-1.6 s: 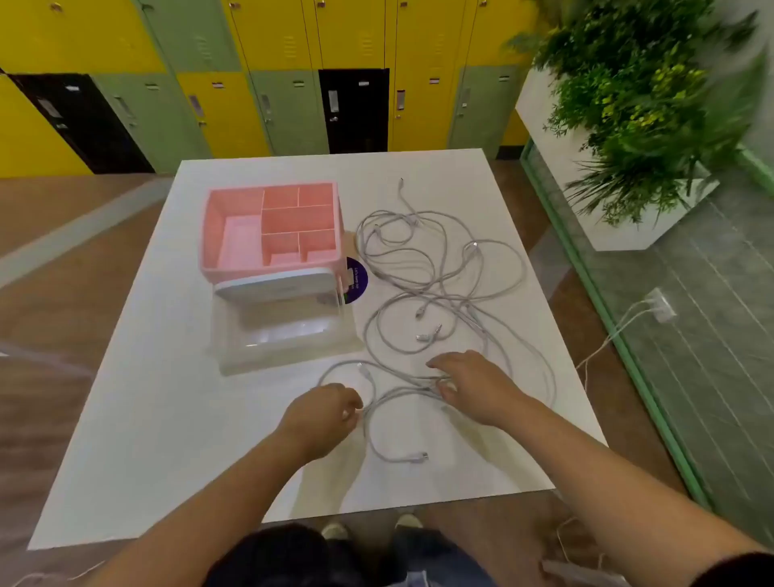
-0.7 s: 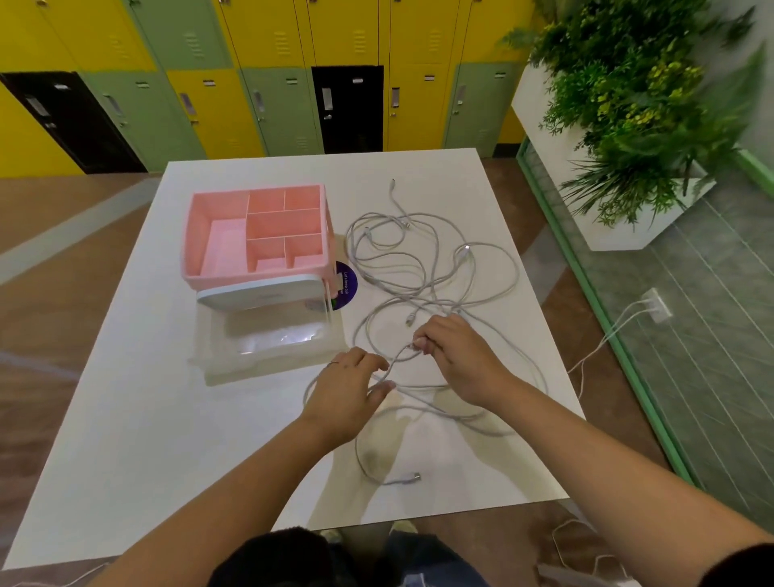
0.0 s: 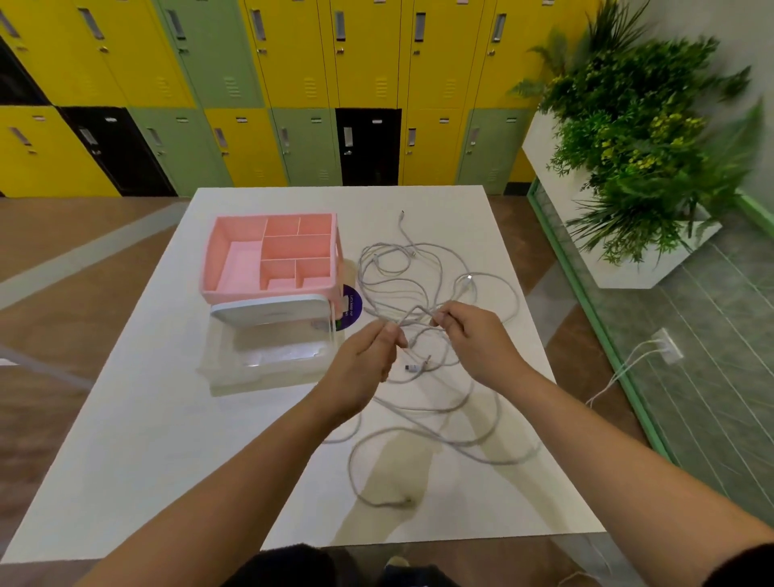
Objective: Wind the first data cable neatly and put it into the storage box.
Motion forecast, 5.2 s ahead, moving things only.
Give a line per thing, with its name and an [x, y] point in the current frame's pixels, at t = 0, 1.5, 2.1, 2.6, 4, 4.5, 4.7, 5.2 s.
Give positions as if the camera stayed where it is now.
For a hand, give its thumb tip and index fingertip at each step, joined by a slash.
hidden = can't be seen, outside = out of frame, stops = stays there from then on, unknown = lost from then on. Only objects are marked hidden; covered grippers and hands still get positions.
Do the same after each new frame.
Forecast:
white data cable: [420, 317] [366, 311] [382, 302] [375, 294] [375, 293] [370, 289] [364, 290] [374, 277]
left hand: [390, 321]/[404, 349] [350, 297]/[364, 302] [370, 298]/[384, 315] [365, 300]/[375, 326] [365, 286]/[368, 325] [365, 299]/[376, 324] [359, 309]/[378, 312] [350, 285]/[372, 303]
right hand: [442, 313]/[430, 323] [378, 301]/[373, 299] [391, 287]/[388, 284] [390, 267]/[393, 268] [368, 299]/[362, 285] [382, 266]/[378, 269] [379, 262]/[376, 265] [416, 246]/[413, 249]

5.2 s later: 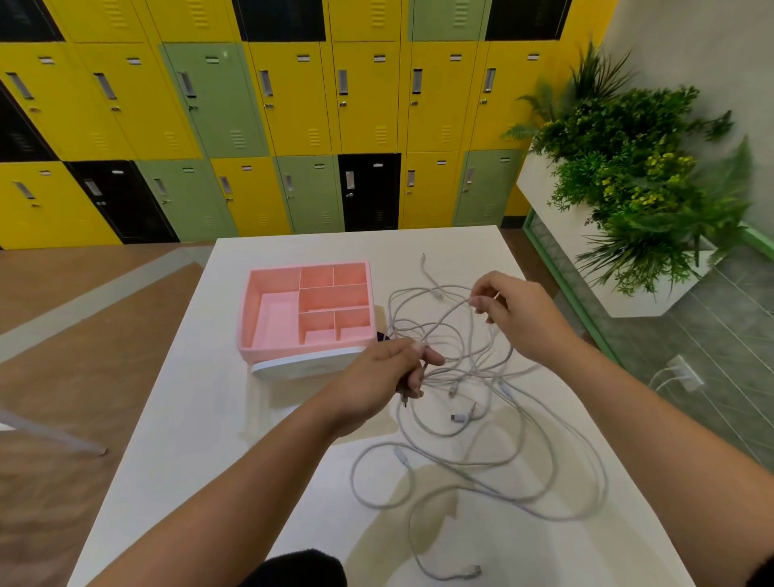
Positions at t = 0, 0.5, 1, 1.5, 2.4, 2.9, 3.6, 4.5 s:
white data cable: [435, 332] [415, 357] [437, 376] [441, 355] [438, 350] [444, 338] [452, 285] [424, 304]
left hand: [419, 344]/[442, 362] [413, 331]/[423, 312] [421, 360]/[433, 329] [437, 355]/[435, 370] [434, 345]/[448, 362] [440, 328]/[462, 349] [413, 285]/[434, 303] [419, 301]/[445, 294]
right hand: [475, 299]/[472, 302] [422, 389]/[418, 395] [460, 369]/[447, 365] [451, 345]/[454, 337] [457, 336]/[458, 334] [458, 326]/[451, 328] [473, 258]/[455, 263] [442, 316]/[433, 328]

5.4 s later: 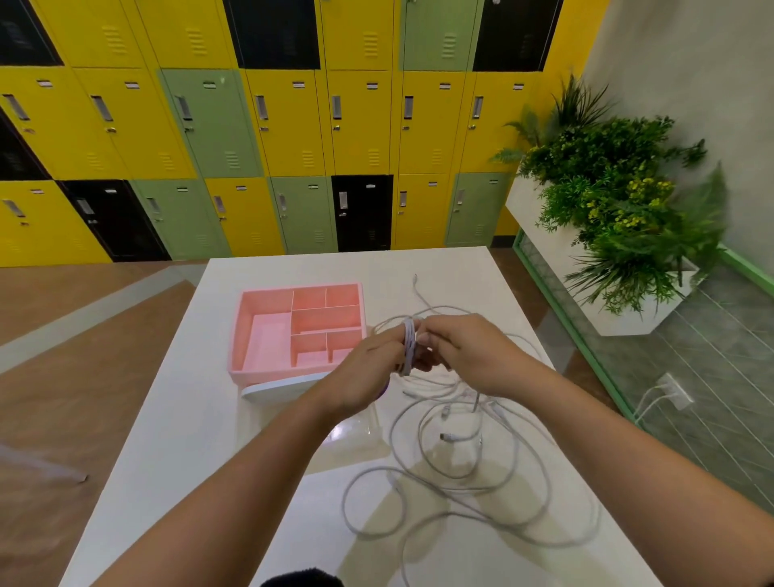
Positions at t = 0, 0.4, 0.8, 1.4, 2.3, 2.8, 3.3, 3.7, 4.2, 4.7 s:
white data cable: [410, 345] [408, 348] [420, 349] [424, 361] [409, 344] [429, 357] [430, 371] [423, 382] [424, 391] [429, 403]
left hand: [406, 350]/[434, 348] [406, 354]/[419, 370] [421, 349]/[437, 359] [423, 341]/[452, 363] [411, 329]/[436, 328] [435, 361]/[429, 384] [440, 368]/[423, 391] [428, 359]/[406, 384] [430, 353]/[409, 381] [442, 367]/[412, 390]
right hand: [421, 335]/[426, 355] [432, 331]/[435, 335] [439, 323]/[435, 334] [470, 302]/[461, 313] [429, 383]/[420, 381] [441, 348]/[454, 344] [455, 349]/[444, 347] [453, 351]/[437, 345] [449, 390]/[423, 356] [437, 371]/[430, 363]

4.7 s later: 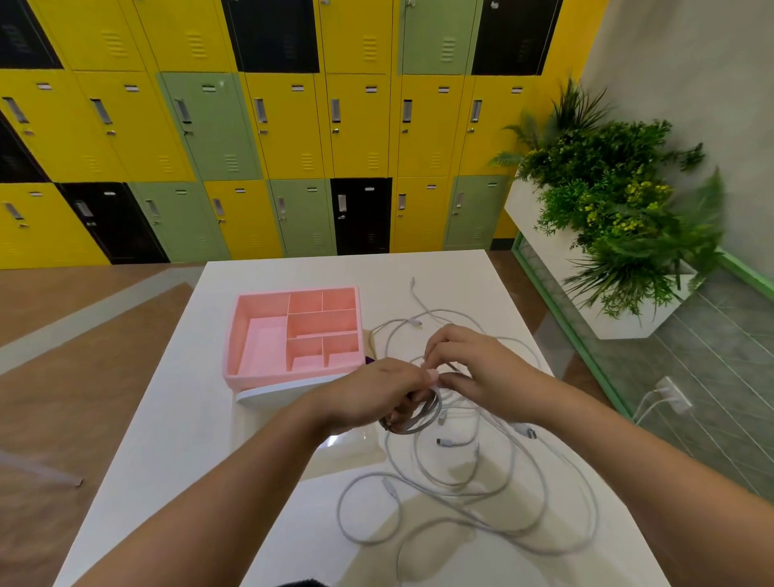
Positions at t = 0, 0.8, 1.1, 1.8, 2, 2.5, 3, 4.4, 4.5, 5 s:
white data cable: [423, 409] [418, 404] [423, 394] [416, 382] [420, 386] [420, 387] [421, 370] [414, 366] [414, 366] [406, 370]
left hand: [436, 374]/[406, 396] [423, 367]/[405, 397] [426, 361]/[413, 396] [416, 334]/[416, 367] [417, 343]/[424, 337] [409, 353]/[412, 349] [406, 344]/[407, 339] [413, 352]/[418, 357] [411, 355]/[418, 358] [390, 355]/[398, 362]
right hand: [432, 377]/[425, 369] [428, 418]/[410, 377] [428, 392]/[420, 371] [423, 364]/[423, 343] [428, 366]/[424, 348] [425, 367]/[421, 348] [419, 381]/[424, 354] [427, 368]/[435, 345] [432, 364]/[435, 341] [418, 368]/[425, 384]

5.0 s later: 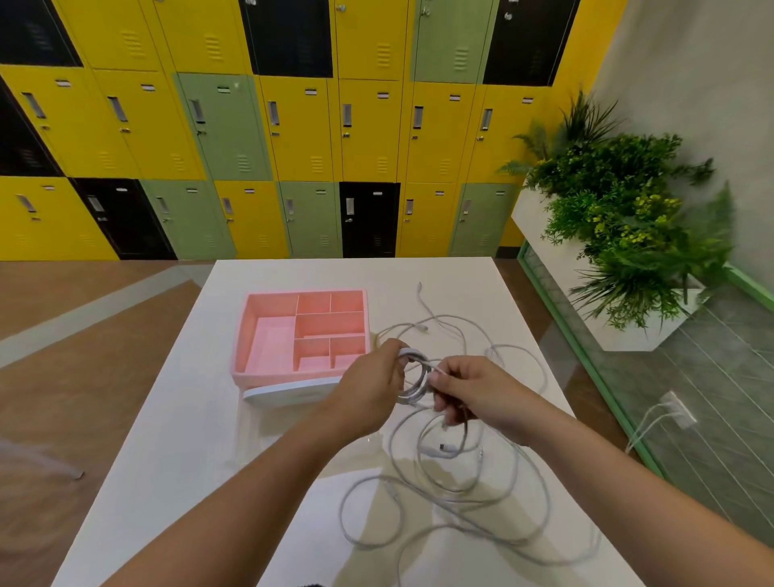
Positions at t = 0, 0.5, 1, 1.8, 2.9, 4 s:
white data cable: [415, 374] [417, 377] [418, 380] [416, 376] [428, 375] [434, 384]
left hand: [399, 358]/[406, 366] [411, 362]/[402, 380] [412, 355]/[412, 373] [406, 349]/[410, 364] [420, 335]/[417, 370] [422, 358]/[422, 357]
right hand: [427, 372]/[433, 389] [437, 357]/[441, 382] [437, 360]/[438, 377] [425, 395]/[418, 353] [448, 353]/[444, 356] [432, 375]/[426, 347]

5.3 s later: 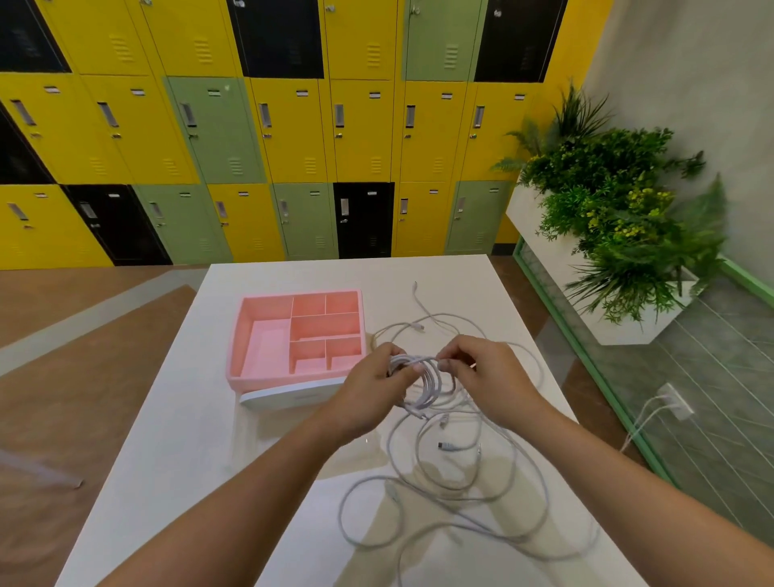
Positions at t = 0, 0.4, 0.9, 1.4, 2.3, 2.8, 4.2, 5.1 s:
white data cable: [423, 381] [420, 367] [416, 363] [415, 364] [419, 367] [420, 358] [426, 373] [428, 374]
left hand: [424, 363]/[412, 370] [413, 342]/[412, 349] [412, 333]/[409, 344] [415, 341]/[410, 349] [414, 382]/[414, 370] [413, 360]/[401, 327] [410, 344]/[413, 360] [400, 369]/[431, 340]
right hand: [442, 361]/[438, 365] [445, 372]/[414, 365] [434, 369]/[418, 354] [421, 364]/[419, 367] [433, 371]/[431, 372] [431, 365]/[432, 369] [442, 345]/[442, 346] [431, 377]/[427, 346]

